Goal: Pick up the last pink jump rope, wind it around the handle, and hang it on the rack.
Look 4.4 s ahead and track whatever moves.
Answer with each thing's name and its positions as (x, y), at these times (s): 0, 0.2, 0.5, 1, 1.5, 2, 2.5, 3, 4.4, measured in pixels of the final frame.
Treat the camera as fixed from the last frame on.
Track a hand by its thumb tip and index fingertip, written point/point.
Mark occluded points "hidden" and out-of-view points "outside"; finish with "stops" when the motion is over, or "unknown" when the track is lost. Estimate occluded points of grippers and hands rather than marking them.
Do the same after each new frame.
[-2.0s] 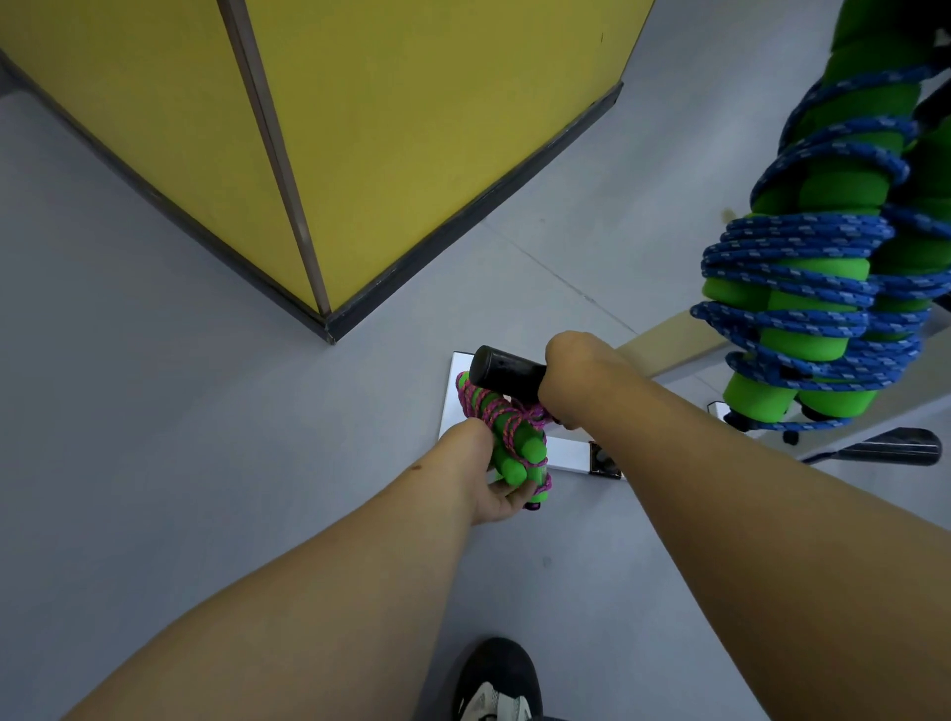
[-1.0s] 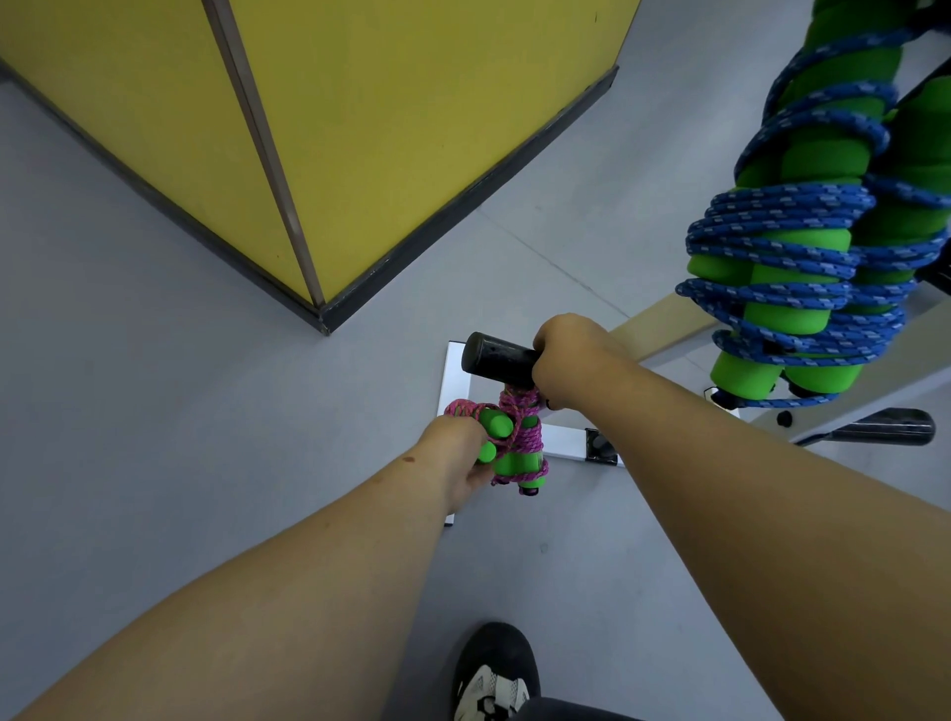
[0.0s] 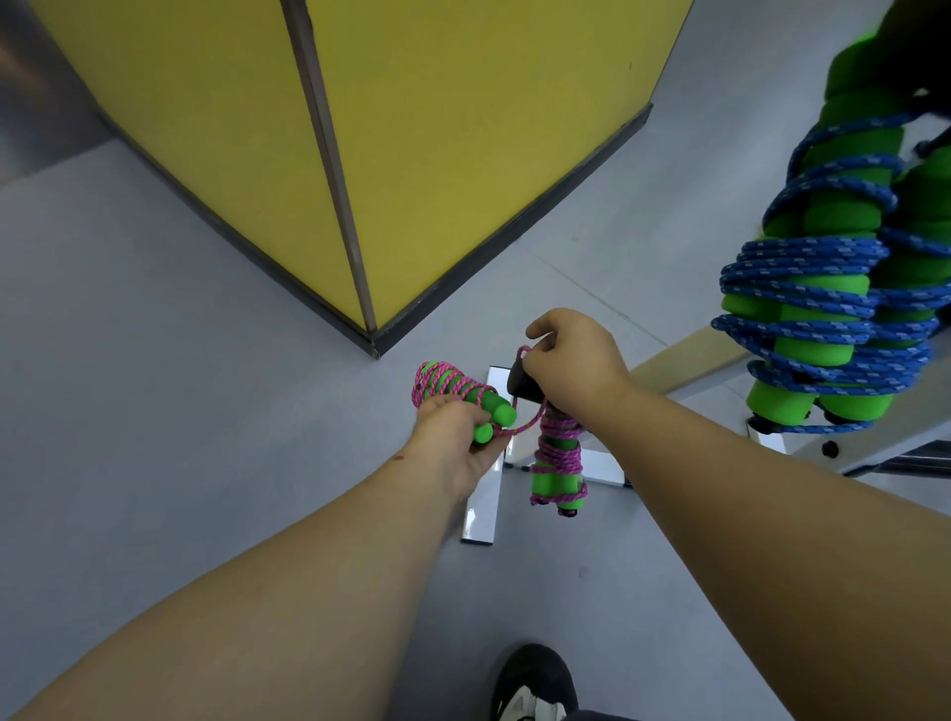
pink jump rope with green handles: (461, 394) (425, 358) (314, 316) outside outside outside outside outside outside
left hand: (487, 423)/(473, 401) (452, 390)/(435, 365) (359, 365)/(328, 324) (90, 331)/outside outside outside unknown
right hand: (542, 352)/(529, 330) (510, 329)/(491, 318) (454, 290)/(430, 264) outside/(43, 244) outside outside/(104, 307) unknown

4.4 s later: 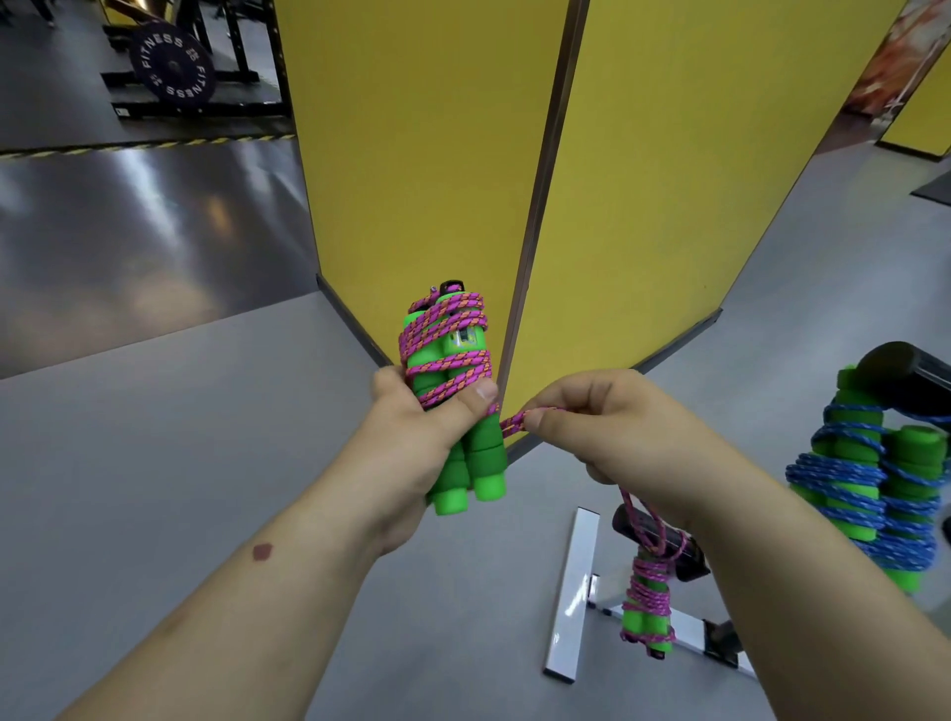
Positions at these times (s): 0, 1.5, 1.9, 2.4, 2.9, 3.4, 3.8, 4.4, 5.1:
pink jump rope with green handles: (455, 392) (539, 535) (525, 520) (472, 483) (454, 488) (484, 544) (547, 570) (596, 586) (619, 568)
left hand: (499, 383)/(453, 381) (505, 429)/(562, 389) (559, 436)/(523, 394) (483, 375)/(476, 353) (466, 376)/(472, 379) (543, 424)/(508, 418) (544, 452)/(571, 457) (613, 539)/(593, 518) (606, 514)/(581, 500)
right hand: (531, 414)/(527, 430) (555, 341)/(553, 342) (567, 333)/(569, 337) (546, 399)/(555, 382) (573, 419)/(513, 404) (553, 419)/(518, 397) (581, 472)/(543, 440) (625, 511)/(612, 499) (616, 512)/(613, 506)

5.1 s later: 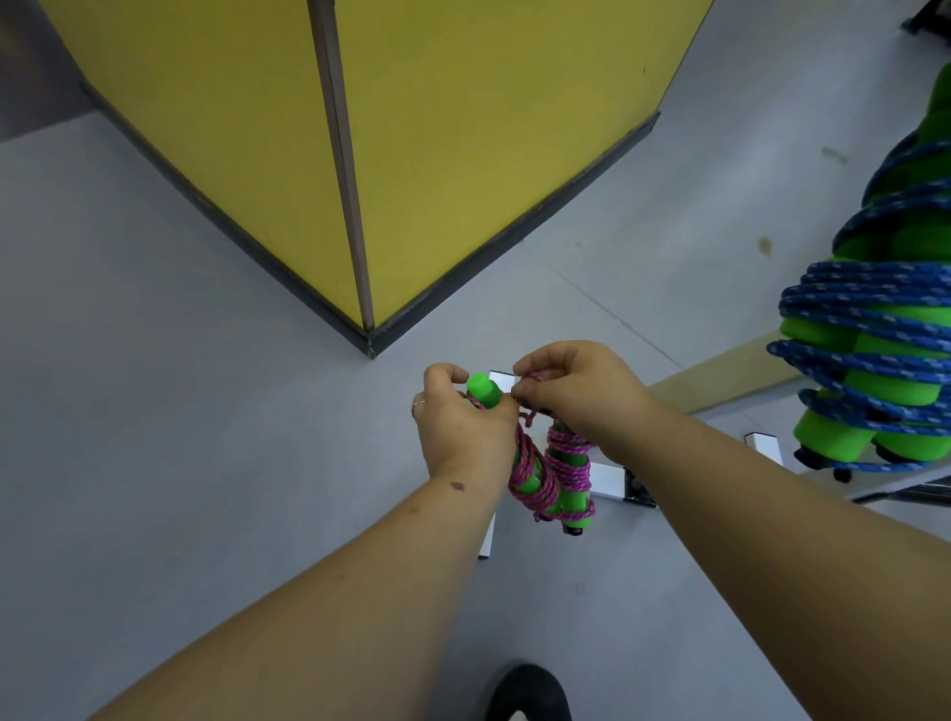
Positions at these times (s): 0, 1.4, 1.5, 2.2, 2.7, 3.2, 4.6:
pink jump rope with green handles: (523, 458) (526, 436) (526, 437) (532, 442) (532, 454) (537, 457) (544, 472)
left hand: (507, 389)/(471, 375) (522, 387)/(508, 376) (521, 386)/(510, 373) (514, 388)/(528, 377) (530, 418)/(527, 390) (542, 413)/(528, 372) (567, 435)/(535, 366)
right hand: (518, 385)/(514, 378) (556, 381)/(523, 355) (554, 382)/(523, 365) (546, 392)/(539, 383) (540, 407)/(529, 387) (548, 408)/(564, 395) (600, 420)/(602, 402)

